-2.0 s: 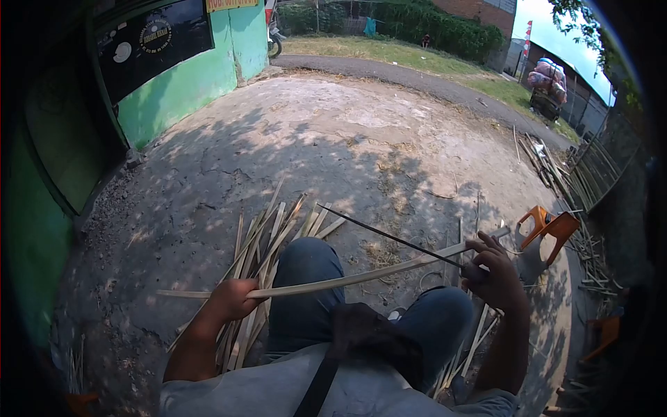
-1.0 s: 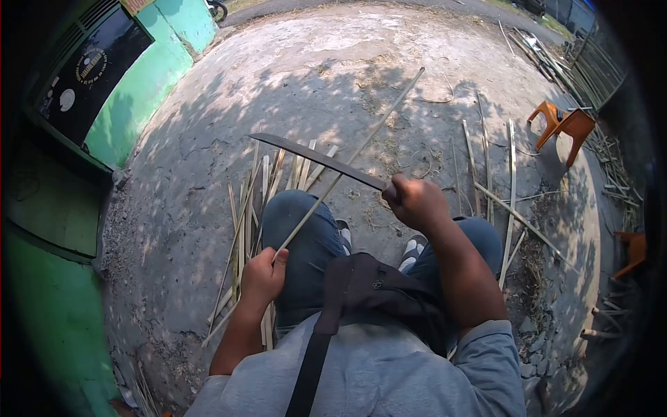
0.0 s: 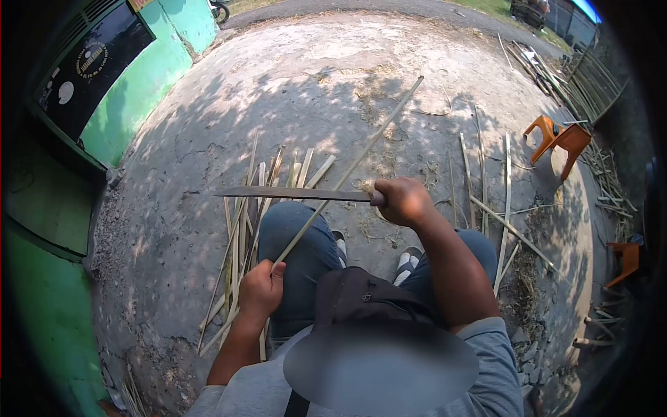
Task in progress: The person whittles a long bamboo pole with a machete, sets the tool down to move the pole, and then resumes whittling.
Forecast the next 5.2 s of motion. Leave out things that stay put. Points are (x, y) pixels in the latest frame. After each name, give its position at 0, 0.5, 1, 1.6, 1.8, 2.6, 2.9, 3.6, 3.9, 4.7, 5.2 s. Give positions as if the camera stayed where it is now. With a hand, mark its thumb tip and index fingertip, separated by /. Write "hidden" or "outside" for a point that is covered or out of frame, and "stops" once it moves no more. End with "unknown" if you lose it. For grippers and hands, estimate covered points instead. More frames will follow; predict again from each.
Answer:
machete: (313, 194) (320, 189) (320, 182) (339, 161) (321, 195) (333, 165) (365, 131) (356, 138) (315, 205) (315, 195) (326, 183)
right hand: (377, 196)/(382, 195) (380, 198)/(390, 199) (381, 195)/(390, 195) (393, 188)/(403, 191) (383, 197)/(393, 199) (398, 182)/(406, 183) (409, 180)/(415, 182) (405, 183)/(412, 185) (380, 201)/(389, 200) (381, 196)/(388, 196) (381, 203)/(390, 201)

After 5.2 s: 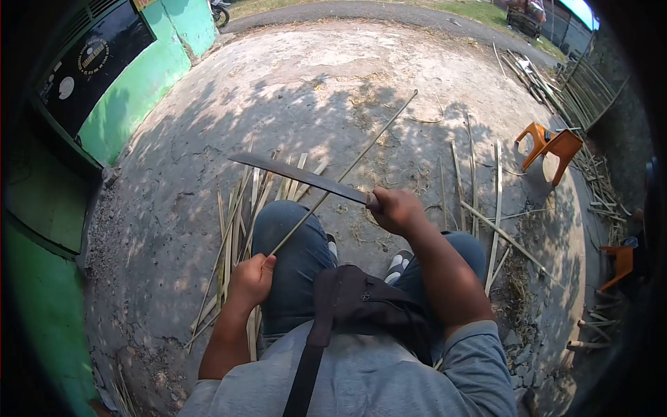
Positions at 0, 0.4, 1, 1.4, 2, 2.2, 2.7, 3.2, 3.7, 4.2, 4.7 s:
machete: (318, 182) (365, 132) (350, 131) (311, 193) (345, 144) (312, 193) (334, 158) (354, 139) (327, 159) (313, 187) (373, 125)
right hand: (370, 202)/(379, 201) (395, 186)/(400, 183) (393, 180)/(400, 181) (378, 198)/(384, 197) (395, 186)/(403, 188) (379, 193)/(389, 195) (388, 192)/(395, 193) (395, 185)/(401, 186) (385, 185)/(394, 188) (374, 200)/(382, 201) (404, 181)/(409, 183)

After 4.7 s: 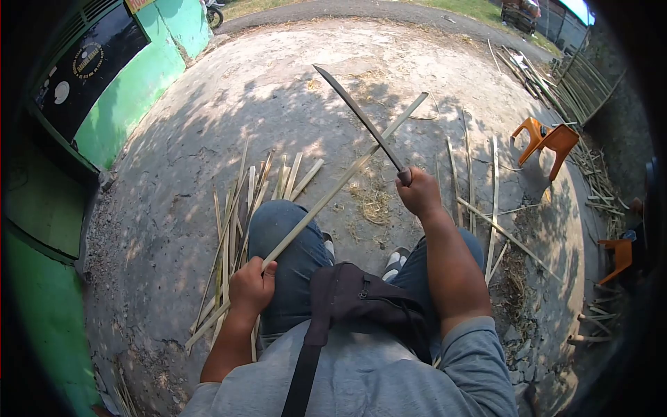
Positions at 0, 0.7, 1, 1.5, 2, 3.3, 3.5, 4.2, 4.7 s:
machete: (367, 123) (358, 129) (355, 128) (327, 162) (324, 161) (351, 144) (332, 163) (303, 197) (311, 185)
right hand: (399, 178)/(404, 181) (398, 183)/(405, 183) (391, 183)/(398, 184) (386, 190)/(390, 189) (383, 192)/(389, 191) (391, 184)/(396, 186) (382, 191)/(388, 192) (368, 199)/(376, 199) (371, 200)/(380, 198)

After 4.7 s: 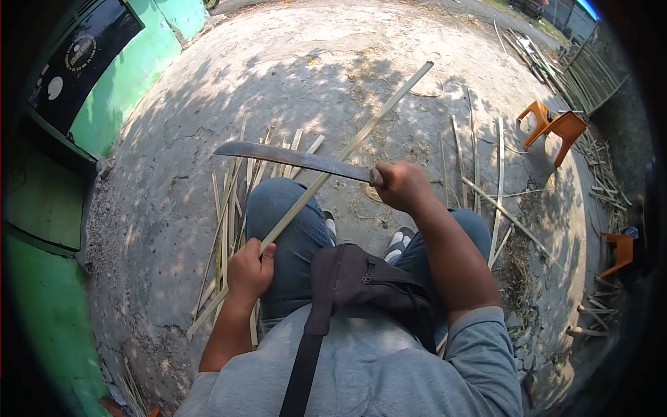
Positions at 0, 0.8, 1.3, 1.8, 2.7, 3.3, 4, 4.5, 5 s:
machete: (311, 162) (309, 170) (302, 174) (338, 127) (346, 111) (310, 165) stops
right hand: (375, 177)/(384, 176) (378, 171)/(387, 173) (369, 183)/(379, 183) (395, 166)/(400, 166) (394, 164)/(398, 165) (377, 177)/(384, 179) (381, 172)/(388, 173) (380, 175)/(385, 176) (377, 179)/(383, 179)

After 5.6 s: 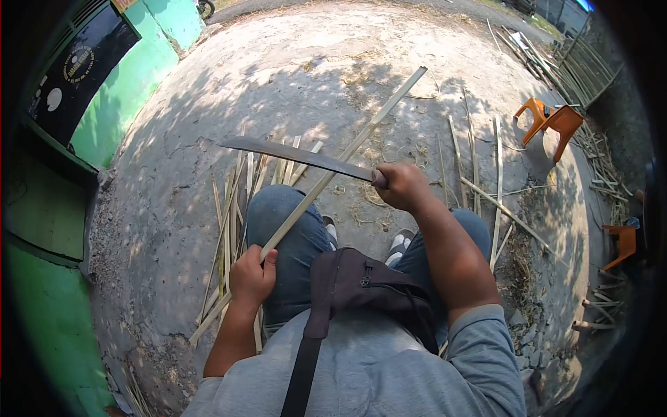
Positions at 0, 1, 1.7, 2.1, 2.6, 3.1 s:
machete: (313, 160) (313, 153) (331, 129) (307, 173) (339, 126) (365, 104)
right hand: (376, 179)/(380, 179) (377, 170)/(382, 169) (388, 165)/(391, 166) (375, 179)/(382, 179) (393, 166)/(399, 166) (406, 159)/(409, 158)

